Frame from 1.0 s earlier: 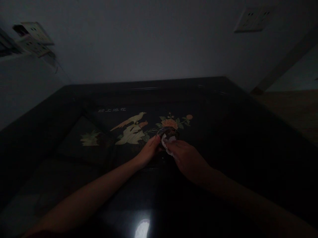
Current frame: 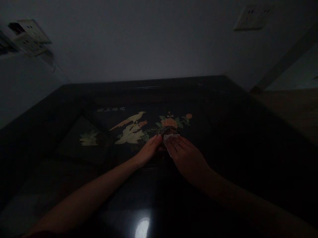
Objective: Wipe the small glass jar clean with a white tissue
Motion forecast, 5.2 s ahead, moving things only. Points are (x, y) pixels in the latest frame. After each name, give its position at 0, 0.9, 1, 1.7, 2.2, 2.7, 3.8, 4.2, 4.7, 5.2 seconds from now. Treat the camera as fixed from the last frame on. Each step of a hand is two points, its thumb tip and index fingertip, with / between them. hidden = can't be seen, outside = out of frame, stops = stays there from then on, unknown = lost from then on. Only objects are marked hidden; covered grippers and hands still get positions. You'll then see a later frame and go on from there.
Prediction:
white tissue: (168, 140) (167, 138) (167, 138) (165, 144) (170, 135) (170, 147) (168, 135) (165, 137) (166, 135) (169, 143)
left hand: (162, 135)/(171, 135) (161, 135)/(170, 135) (161, 135)/(171, 136) (159, 136)/(168, 136) (166, 138)/(172, 134) (164, 138)/(170, 135) (162, 135)/(169, 132) (158, 131)/(172, 134) (158, 132)/(170, 133) (165, 141)/(168, 131)
right hand: (172, 149)/(164, 140) (171, 149)/(164, 137) (171, 149)/(165, 137) (170, 152)/(158, 144) (172, 150)/(168, 137) (173, 153)/(164, 150) (173, 147)/(166, 136) (169, 152)/(158, 143) (169, 149)/(159, 140) (171, 149)/(164, 141)

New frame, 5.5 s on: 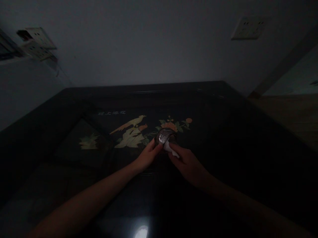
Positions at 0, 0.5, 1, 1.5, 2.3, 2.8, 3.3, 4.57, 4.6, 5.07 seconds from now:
small clear glass jar: (165, 139) (166, 139) (166, 138) (167, 141) (166, 139) (156, 137) (157, 139) (161, 143) (162, 144) (168, 153)
white tissue: (169, 147) (167, 141) (169, 149) (167, 142) (170, 148) (173, 137) (177, 133) (168, 135) (167, 134) (174, 136)
left hand: (162, 144)/(166, 136) (163, 143)/(168, 135) (161, 142)/(167, 136) (160, 140)/(170, 138) (161, 144)/(166, 138) (154, 135)/(161, 131) (145, 134)/(165, 136) (159, 152)/(164, 137) (161, 155)/(165, 137) (172, 165)/(171, 144)
right hand: (169, 153)/(161, 152) (166, 156)/(162, 143) (167, 157)/(159, 147) (164, 156)/(161, 142) (165, 152)/(160, 150) (179, 137)/(172, 131) (180, 135)/(179, 133) (189, 131)/(185, 130) (187, 133)/(182, 131) (178, 150)/(164, 144)

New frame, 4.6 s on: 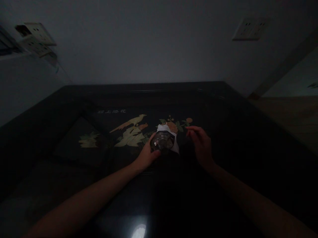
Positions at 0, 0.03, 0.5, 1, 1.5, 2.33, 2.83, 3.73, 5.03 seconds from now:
small clear glass jar: (162, 142) (163, 143) (169, 152) (172, 142) (174, 137) (166, 141) (168, 143) (169, 137) hidden
white tissue: (169, 134) (168, 132) (175, 135) (159, 128) (157, 132) (155, 130) (158, 131) (165, 133) (168, 130)
left hand: (160, 151)/(165, 135) (162, 153)/(165, 136) (173, 164)/(172, 143) (156, 134)/(158, 132) (159, 134)/(157, 132) (155, 135)/(160, 129) unknown
right hand: (190, 131)/(186, 129) (188, 132)/(183, 130) (179, 148)/(165, 143) (184, 142)/(175, 135) (184, 139)/(174, 133) (172, 145)/(166, 136) (174, 144)/(170, 136) (171, 140)/(166, 134) unknown

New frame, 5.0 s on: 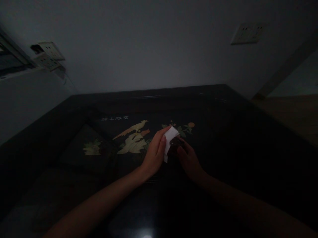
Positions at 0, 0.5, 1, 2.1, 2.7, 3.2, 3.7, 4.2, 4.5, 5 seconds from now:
white tissue: (169, 138) (172, 142) (162, 141) (163, 142) (164, 140) (165, 144) (167, 145) (164, 133) (168, 143) (162, 141)
left hand: (165, 137)/(171, 129) (170, 145)/(175, 132) (161, 134)/(169, 131) (161, 135)/(170, 132) (161, 133)/(168, 134) (161, 138)/(171, 137) (162, 140)/(172, 134) (160, 132)/(166, 135) (164, 142)/(172, 135) (160, 135)/(167, 133)

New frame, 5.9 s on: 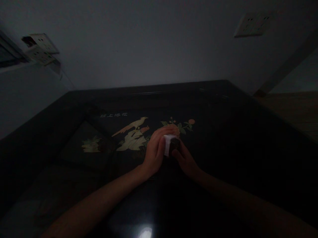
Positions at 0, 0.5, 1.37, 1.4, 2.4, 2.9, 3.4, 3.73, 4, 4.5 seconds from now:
white tissue: (168, 142) (162, 131) (161, 137) (160, 136) (169, 143) (163, 131) (169, 143) (167, 142) (161, 135) (163, 142)
left hand: (164, 138)/(174, 133) (160, 130)/(165, 136) (158, 132)/(164, 134) (157, 132)/(163, 135) (165, 138)/(174, 136) (160, 131)/(165, 136) (164, 141)/(173, 135) (165, 135)/(173, 136) (160, 132)/(166, 135) (159, 135)/(166, 135)

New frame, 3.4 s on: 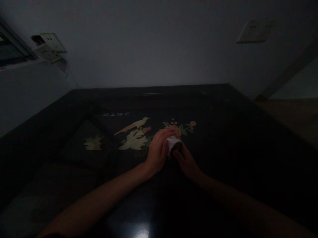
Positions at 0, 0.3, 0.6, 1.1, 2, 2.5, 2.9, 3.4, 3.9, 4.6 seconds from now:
white tissue: (172, 142) (170, 142) (164, 134) (166, 141) (170, 141) (165, 134) (177, 142) (165, 132) (170, 143) (166, 137)
left hand: (168, 141)/(176, 135) (168, 135)/(176, 136) (163, 131)/(168, 135) (162, 134)/(169, 134) (168, 136)/(176, 139) (159, 133)/(167, 138) (173, 143)/(180, 137) (161, 130)/(168, 134) (167, 139)/(176, 135) (164, 131)/(172, 133)

